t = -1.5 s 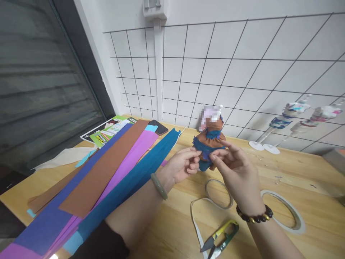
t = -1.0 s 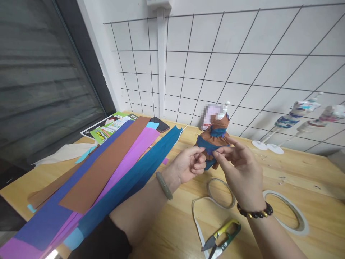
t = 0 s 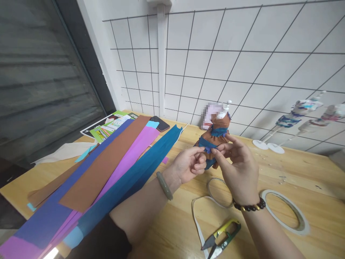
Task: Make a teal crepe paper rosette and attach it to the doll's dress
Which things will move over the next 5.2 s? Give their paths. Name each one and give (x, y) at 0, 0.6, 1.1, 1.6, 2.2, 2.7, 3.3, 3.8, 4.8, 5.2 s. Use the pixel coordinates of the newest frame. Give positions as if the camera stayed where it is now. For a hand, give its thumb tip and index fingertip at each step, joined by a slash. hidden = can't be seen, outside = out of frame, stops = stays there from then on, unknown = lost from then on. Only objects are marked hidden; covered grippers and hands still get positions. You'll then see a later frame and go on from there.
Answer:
doll mannequin in brown and teal dress: (215, 139) (215, 139) (215, 140) (218, 142) (226, 146) (224, 144) (210, 138) (208, 138) (202, 136) (202, 136)
left hand: (205, 149)/(201, 156) (205, 149)/(201, 158) (203, 150)/(198, 155) (209, 159)/(209, 158) (225, 112)/(214, 106) (241, 101)/(234, 100) (229, 96)/(224, 96) (233, 90)/(226, 95) (162, 153)/(162, 148) (149, 161)/(155, 148)
right hand: (215, 151)/(225, 135) (214, 150)/(228, 134) (236, 145)/(245, 134) (255, 175)/(252, 168) (248, 196)/(248, 213) (251, 197)/(249, 213) (252, 198)/(250, 213) (251, 197)/(249, 213) (244, 201)/(255, 217) (243, 199)/(254, 219)

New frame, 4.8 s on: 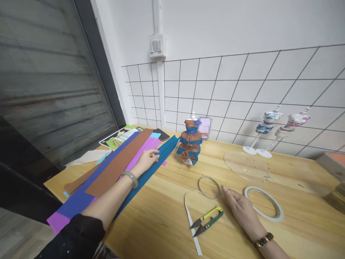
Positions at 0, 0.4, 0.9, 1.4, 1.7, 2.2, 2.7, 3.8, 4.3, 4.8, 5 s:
teal crepe paper sheet: (150, 170) (142, 172) (130, 169) (129, 170) (129, 172) (138, 160) (122, 169) stops
left hand: (161, 155)/(161, 152) (152, 163)/(156, 152) (142, 146)/(146, 138) (143, 157)/(143, 144) (136, 165)/(137, 149) (147, 159)/(147, 149) (193, 160)/(186, 160) (207, 136)/(200, 143) (211, 147)/(203, 147) (175, 160)/(170, 156) (174, 155)/(170, 154)

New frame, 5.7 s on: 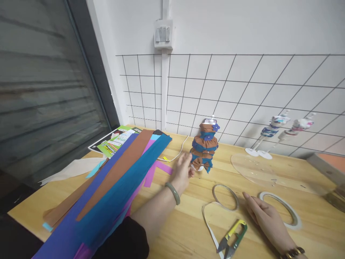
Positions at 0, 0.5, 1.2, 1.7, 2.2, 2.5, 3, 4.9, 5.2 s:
teal crepe paper sheet: (125, 183) (125, 183) (125, 183) (125, 183) (125, 183) (125, 183) (112, 181) (178, 217) (179, 219)
left hand: (192, 155)/(188, 153) (195, 158)/(191, 155) (196, 158)/(192, 156) (180, 153)/(179, 157) (222, 174)/(221, 191) (227, 180)/(225, 198) (180, 144)/(179, 147) (177, 245)/(176, 229) (175, 241)/(175, 226)
right hand: (243, 194)/(255, 214) (243, 195)/(255, 214) (243, 195)/(255, 214) (244, 195)/(247, 207) (229, 210)/(226, 208) (230, 207)/(227, 208) (234, 206)/(232, 209) (239, 229)/(222, 221) (231, 246)/(218, 221)

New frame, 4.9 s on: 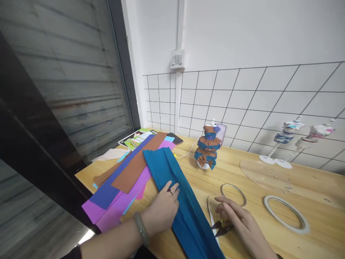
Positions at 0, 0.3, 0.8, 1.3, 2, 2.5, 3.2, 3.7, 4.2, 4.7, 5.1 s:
teal crepe paper sheet: (182, 205) (183, 206) (181, 204) (174, 202) (177, 200) (190, 201) (191, 192) (183, 192) (178, 193) (177, 195) (177, 204)
left hand: (177, 213)/(177, 205) (175, 211)/(176, 202) (166, 194)/(168, 197) (153, 190)/(160, 190) (147, 188)/(158, 184) (162, 198)/(167, 202) (166, 190)/(164, 194) (146, 194)/(154, 195) (157, 216)/(161, 211) (158, 214)/(162, 218) (165, 185)/(173, 176)
right hand: (224, 205)/(214, 202) (217, 218)/(212, 204) (211, 222)/(206, 207) (208, 218)/(203, 209) (211, 215)/(205, 209) (224, 203)/(219, 199) (202, 233)/(189, 221) (195, 237)/(187, 226) (197, 232)/(189, 221) (204, 221)/(197, 213) (219, 211)/(214, 200)

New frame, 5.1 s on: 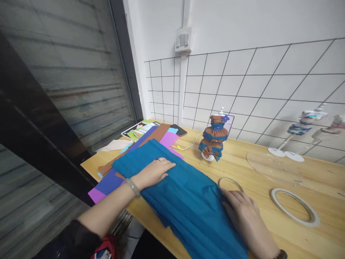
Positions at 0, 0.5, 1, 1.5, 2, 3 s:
teal crepe paper sheet: (181, 194) (175, 195) (167, 187) (160, 178) (161, 174) (158, 170)
thin tape roll with loose strip: (231, 187) (231, 187) (234, 188) (264, 186) (270, 195) (270, 195)
left hand: (168, 176)/(177, 167) (171, 160)/(173, 162) (153, 154)/(156, 154) (147, 149)/(147, 149) (153, 145)/(154, 146) (147, 187)/(152, 177)
right hand: (223, 201)/(219, 191) (230, 199)/(223, 187) (231, 201)/(224, 203) (261, 197)/(250, 192) (239, 194)/(233, 189) (204, 210)/(196, 203)

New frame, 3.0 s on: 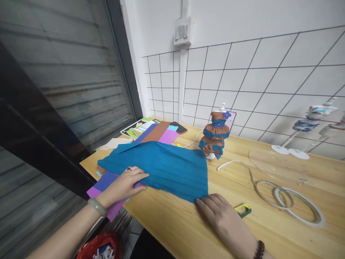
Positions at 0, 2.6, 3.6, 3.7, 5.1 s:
doll mannequin in brown and teal dress: (215, 134) (242, 128) (246, 129) stops
teal crepe paper sheet: (156, 169) (154, 167) (160, 177) (159, 178) (176, 197)
left hand: (145, 187)/(151, 176) (142, 184)/(151, 186) (161, 201)/(168, 203) (159, 202)/(167, 204) (174, 162)/(173, 164)
right hand: (203, 210)/(195, 203) (240, 157)/(239, 158) unknown

